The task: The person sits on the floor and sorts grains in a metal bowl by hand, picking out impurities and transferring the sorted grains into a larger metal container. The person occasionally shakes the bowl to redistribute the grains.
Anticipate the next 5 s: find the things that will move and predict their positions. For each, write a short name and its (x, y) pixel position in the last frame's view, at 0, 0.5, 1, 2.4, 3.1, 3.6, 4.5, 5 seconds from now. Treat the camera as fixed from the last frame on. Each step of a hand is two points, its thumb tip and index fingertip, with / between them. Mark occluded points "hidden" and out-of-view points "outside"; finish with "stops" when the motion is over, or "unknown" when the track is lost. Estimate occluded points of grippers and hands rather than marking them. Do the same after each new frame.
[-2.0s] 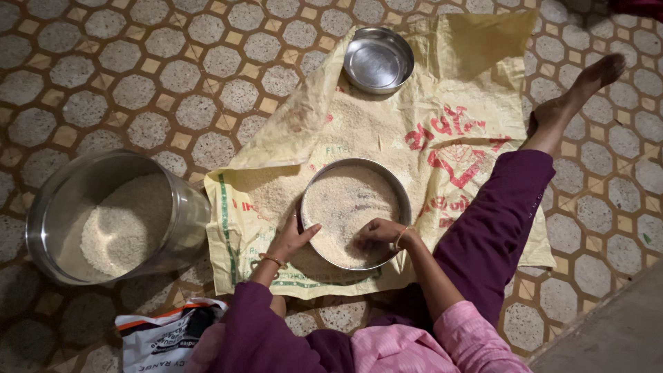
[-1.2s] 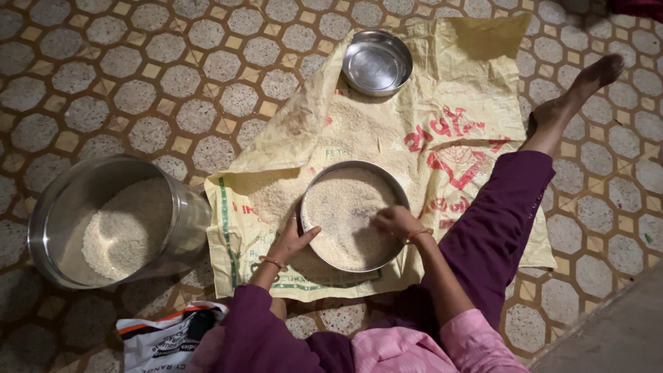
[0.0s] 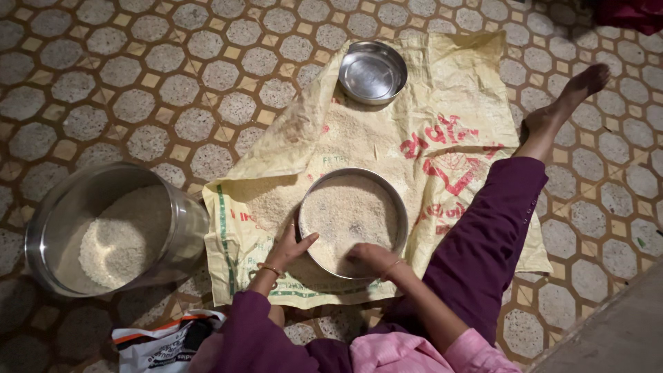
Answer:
right hand: (353, 263)/(344, 257) (353, 271)/(353, 271) (349, 203)/(355, 184) (365, 228)/(377, 207) (361, 206)/(368, 189) (313, 214)/(317, 191) (334, 241)/(329, 238) (339, 254)/(331, 248)

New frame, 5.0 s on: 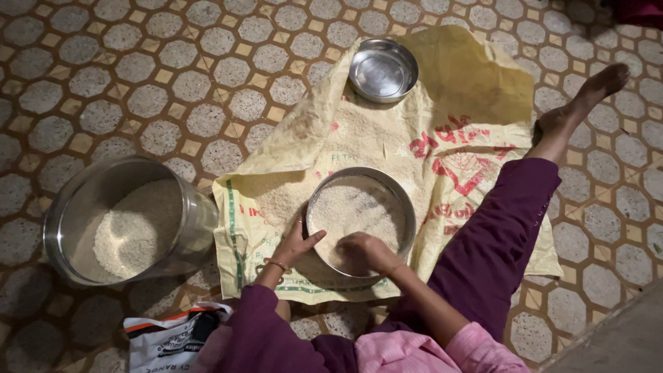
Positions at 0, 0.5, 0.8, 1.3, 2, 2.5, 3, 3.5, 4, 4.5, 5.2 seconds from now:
right hand: (346, 252)/(338, 246) (353, 249)/(347, 241) (367, 272)/(359, 272) (366, 215)/(364, 208) (374, 263)/(368, 260) (369, 228)/(362, 218) (348, 252)/(347, 251) (349, 254)/(350, 253) (356, 241)/(357, 242) (358, 237)/(357, 240) (454, 186)/(459, 182)

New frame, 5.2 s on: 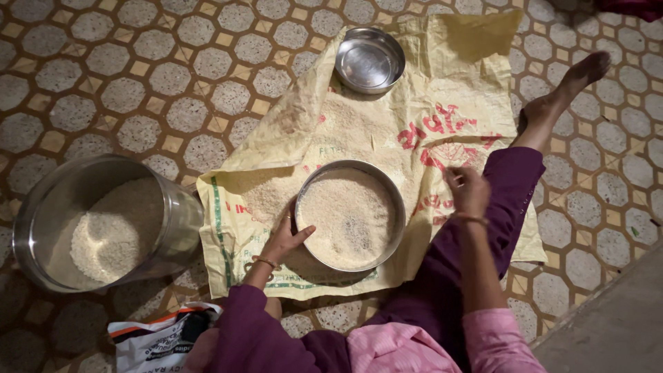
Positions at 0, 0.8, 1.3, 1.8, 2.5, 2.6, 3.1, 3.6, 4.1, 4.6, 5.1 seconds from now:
round metal sieve with grains: (350, 216) (351, 214) (350, 214) (351, 213) (350, 214) (351, 214) (351, 214) (350, 215) (350, 173) (343, 95) (343, 83)
left hand: (314, 228)/(297, 195) (316, 227)/(296, 194) (315, 227)/(298, 195) (316, 227)/(296, 194) (316, 229)/(297, 197) (316, 228)/(297, 195) (316, 228)/(297, 195) (313, 229)/(295, 197) (310, 188)/(289, 152) (298, 125)/(268, 74) (293, 119)/(263, 65)
right hand: (444, 176)/(448, 172) (343, 250)/(340, 246) (339, 248)/(341, 245) (354, 234)/(356, 232) (355, 233)/(351, 231) (357, 233)/(354, 228) (358, 235)/(351, 230) (335, 220)/(326, 208) (330, 184)/(318, 177) (331, 124)/(318, 116) (296, 133)/(285, 122)

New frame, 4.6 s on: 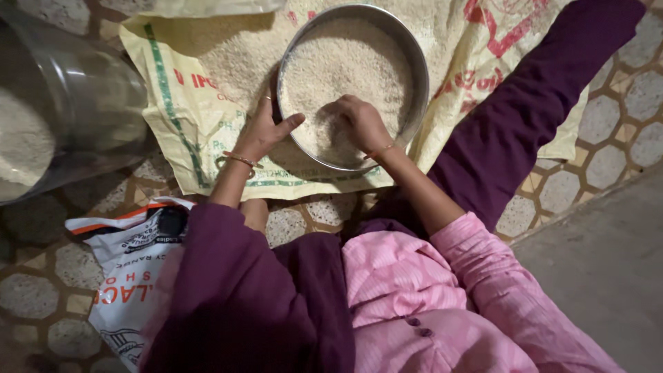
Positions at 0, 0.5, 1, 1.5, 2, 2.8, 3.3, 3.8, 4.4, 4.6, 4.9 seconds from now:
round metal sieve with grains: (352, 88) (352, 76) (355, 86) (349, 108) (350, 168) (353, 209) (356, 216) stops
left hand: (306, 118)/(277, 66) (302, 111)/(273, 56) (307, 116)/(277, 62) (303, 135)/(277, 88) (310, 186)/(288, 149) (317, 225)/(299, 193) stops
right hand: (340, 117)/(326, 109) (304, 126)/(294, 115) (367, 49)/(367, 38) (331, 135)/(324, 119) (348, 161)/(352, 141) (318, 189)/(326, 167) (364, 216)/(353, 213) (343, 223)/(325, 205) (360, 244)/(350, 222) (348, 242)/(342, 229) (372, 233)/(375, 222)

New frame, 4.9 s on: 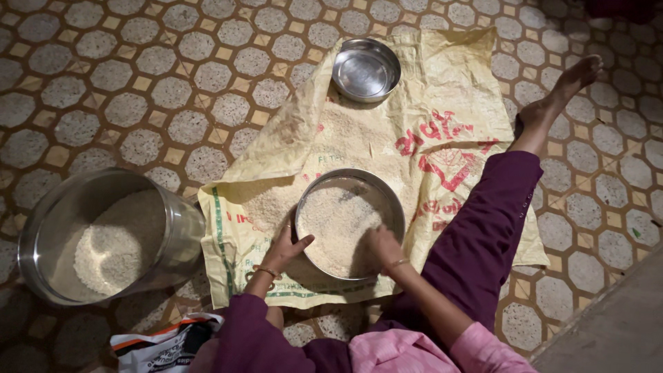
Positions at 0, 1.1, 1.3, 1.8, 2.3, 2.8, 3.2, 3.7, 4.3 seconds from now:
right hand: (365, 244)/(368, 233) (359, 197)/(358, 183) (345, 190)/(349, 176) (348, 249)/(337, 240) (343, 246)/(337, 230) (331, 271)/(319, 266) (358, 215)/(356, 203) (346, 246)/(341, 235) (341, 264)/(334, 260)

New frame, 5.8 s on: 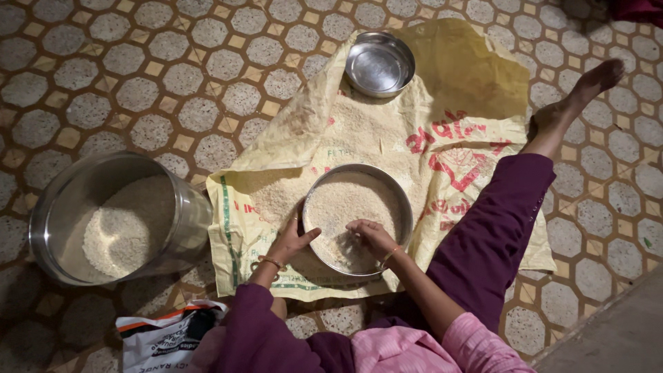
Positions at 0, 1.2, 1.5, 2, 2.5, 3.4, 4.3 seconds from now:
right hand: (356, 225)/(349, 228) (339, 184)/(340, 176) (334, 233)/(327, 246) (367, 217)/(370, 217) (360, 225)/(354, 221) (438, 184)/(439, 178) (345, 238)/(344, 235)

